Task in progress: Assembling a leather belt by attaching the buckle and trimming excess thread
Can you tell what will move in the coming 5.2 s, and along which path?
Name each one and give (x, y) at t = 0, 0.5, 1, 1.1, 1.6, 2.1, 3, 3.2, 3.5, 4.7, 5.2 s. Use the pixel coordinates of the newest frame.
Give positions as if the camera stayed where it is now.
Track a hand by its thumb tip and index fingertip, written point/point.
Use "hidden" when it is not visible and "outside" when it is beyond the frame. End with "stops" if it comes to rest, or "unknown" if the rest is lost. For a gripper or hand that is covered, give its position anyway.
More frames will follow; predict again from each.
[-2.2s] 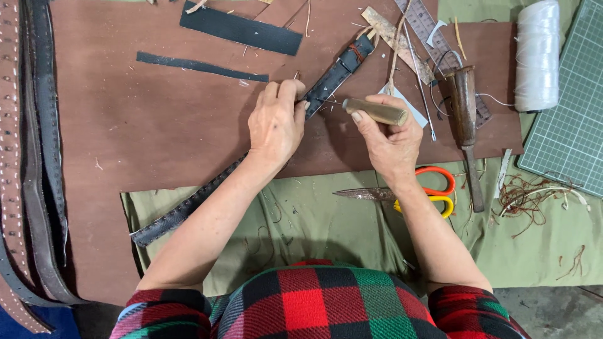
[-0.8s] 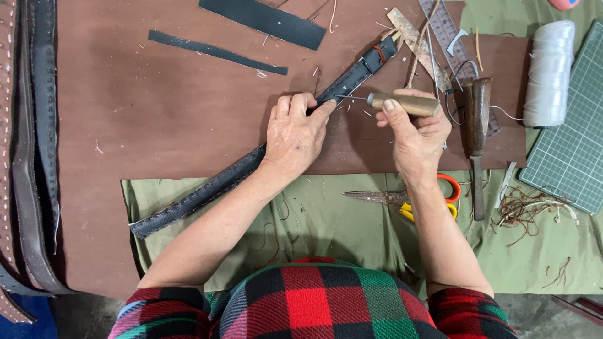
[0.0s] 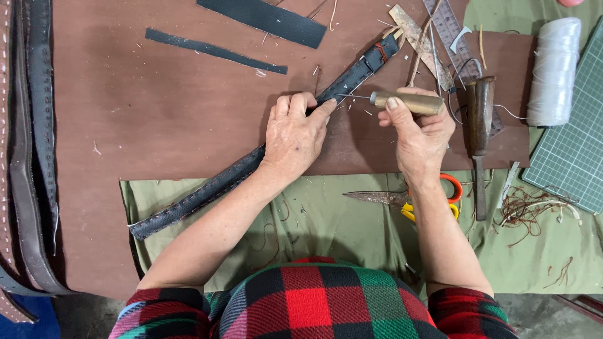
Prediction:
awl with light wooden handle: (399, 102) (397, 93) (380, 73) (378, 73) (359, 81) (346, 73) (355, 84) (354, 86) (352, 86) (366, 82) (385, 100)
chisel with thick dark wooden handle: (479, 136) (479, 136) (479, 136) (479, 136) (479, 136) (491, 122) (401, 77) (388, 63) (470, 78) (448, 134) (448, 134)
left hand: (321, 119)/(333, 105) (321, 120)/(331, 106) (344, 107)/(368, 43) (344, 121)/(387, 50) (371, 95)/(373, 67) (360, 88)/(357, 60) (365, 96)/(355, 93) (361, 96)/(352, 90) (363, 101)/(357, 85) (317, 115)/(328, 103) (317, 116)/(327, 100)
right hand: (388, 99)/(398, 91) (378, 93)/(395, 79) (355, 84)/(369, 85) (363, 88)/(369, 81) (435, 109)/(453, 92) (465, 131)/(500, 110) (405, 116)/(418, 59) (420, 116)/(469, 75) (456, 100)/(498, 55) (371, 87)/(389, 62) (380, 104)/(393, 86)

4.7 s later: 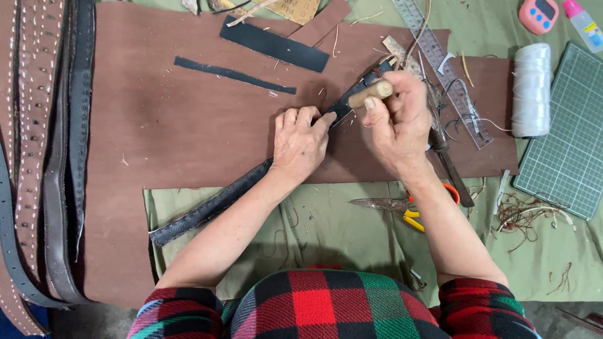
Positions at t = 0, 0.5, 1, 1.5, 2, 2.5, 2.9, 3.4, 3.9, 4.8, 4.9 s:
awl with light wooden handle: (367, 95) (384, 111) (389, 123) (399, 117) (400, 118) (397, 117) (387, 118) (370, 92) (354, 89) (358, 97) (361, 102)
chisel with thick dark wooden handle: (438, 139) (438, 139) (438, 139) (438, 139) (438, 139) (438, 139) (438, 139) (438, 139) (429, 121) outside (391, 91)
left hand: (324, 128)/(333, 117) (323, 129)/(332, 115) (321, 128)/(332, 116) (322, 129)/(333, 115) (322, 129)/(333, 115) (321, 128)/(333, 114) (321, 129)/(332, 114) (346, 113)/(362, 74) (354, 104)/(355, 85) (355, 111)/(359, 90) (359, 111)/(359, 95)
right hand: (371, 99)/(386, 78) (379, 115)/(390, 99) (386, 132)/(396, 118) (399, 117)/(409, 107) (402, 115)/(411, 109) (399, 114)/(407, 109) (384, 116)/(394, 109) (359, 101)/(371, 102) (420, 139)/(439, 114) outside/(584, 103) (380, 116)/(390, 71)

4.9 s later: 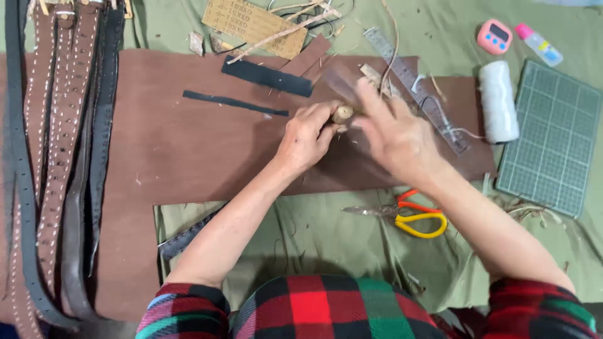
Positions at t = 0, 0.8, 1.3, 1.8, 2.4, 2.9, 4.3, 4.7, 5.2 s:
awl with light wooden handle: (342, 115) (334, 126) (361, 110) (371, 140) (384, 139) (377, 140) (335, 105) (333, 105) (334, 111)
chisel with thick dark wooden handle: (363, 102) (412, 133) (412, 133) (412, 133) (412, 133) (412, 133) (412, 133) (406, 129) (401, 116)
left hand: (341, 123)/(340, 109) (335, 132)/(334, 119) (317, 143)/(323, 137) (317, 142)/(322, 135) (318, 141)/(323, 134) (317, 141)/(322, 134) (325, 133)/(329, 95) (339, 118)/(331, 101) (340, 124)/(334, 106)
right hand: (356, 123)/(358, 85) (334, 130)/(322, 112) (350, 108)/(377, 107) (380, 148)/(383, 143) (377, 147)/(389, 134) (374, 145)/(384, 134) (336, 118)/(339, 114) (397, 142)/(411, 121) (402, 139)/(411, 105)

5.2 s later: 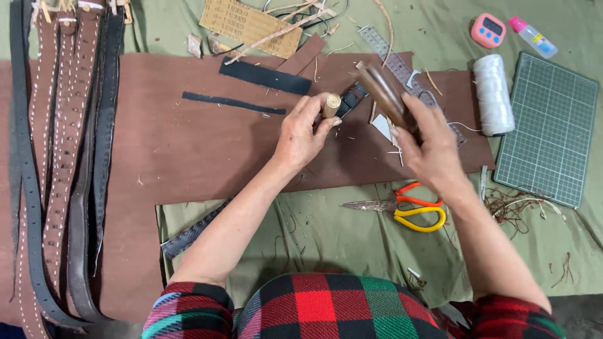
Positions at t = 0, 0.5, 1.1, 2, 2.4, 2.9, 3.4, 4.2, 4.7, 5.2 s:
awl with light wooden handle: (331, 105) (331, 106) (327, 104) (346, 120) (362, 133) (353, 147) (362, 147) (371, 137) (369, 135) (352, 101)
chisel with thick dark wooden handle: (398, 108) (400, 51) (418, 119) (407, 118) stops
left hand: (338, 119)/(331, 100) (337, 120)/(333, 101) (333, 117)/(328, 103) (311, 140)/(317, 134) stops
right hand: (399, 131)/(406, 97) (358, 130)/(346, 95) (412, 132)/(427, 112) (343, 130)/(345, 108) (364, 135)/(375, 130) (356, 164)/(359, 158) (364, 155)/(366, 151) (374, 139)/(382, 131) (373, 137)/(381, 130) (341, 105)/(358, 93)

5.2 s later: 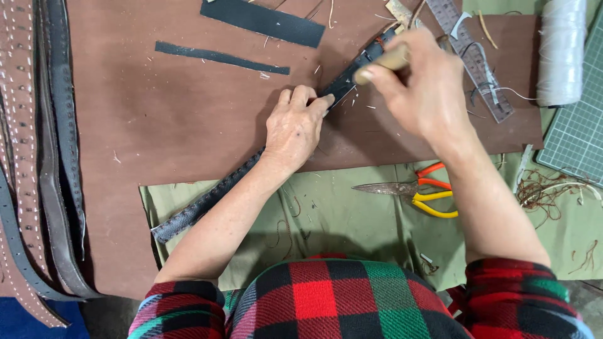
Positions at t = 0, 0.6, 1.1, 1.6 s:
awl with light wooden handle: (381, 65) (341, 58) (344, 64) (350, 76)
chisel with thick dark wooden handle: (455, 95) (455, 95) (449, 85) (386, 82)
left hand: (318, 109)/(331, 98) (340, 83)/(346, 51) (350, 82)/(343, 63) (355, 92)/(342, 83)
right hand: (365, 71)/(390, 53) (363, 88)/(379, 57) (443, 111)/(461, 79) (388, 102)/(401, 40)

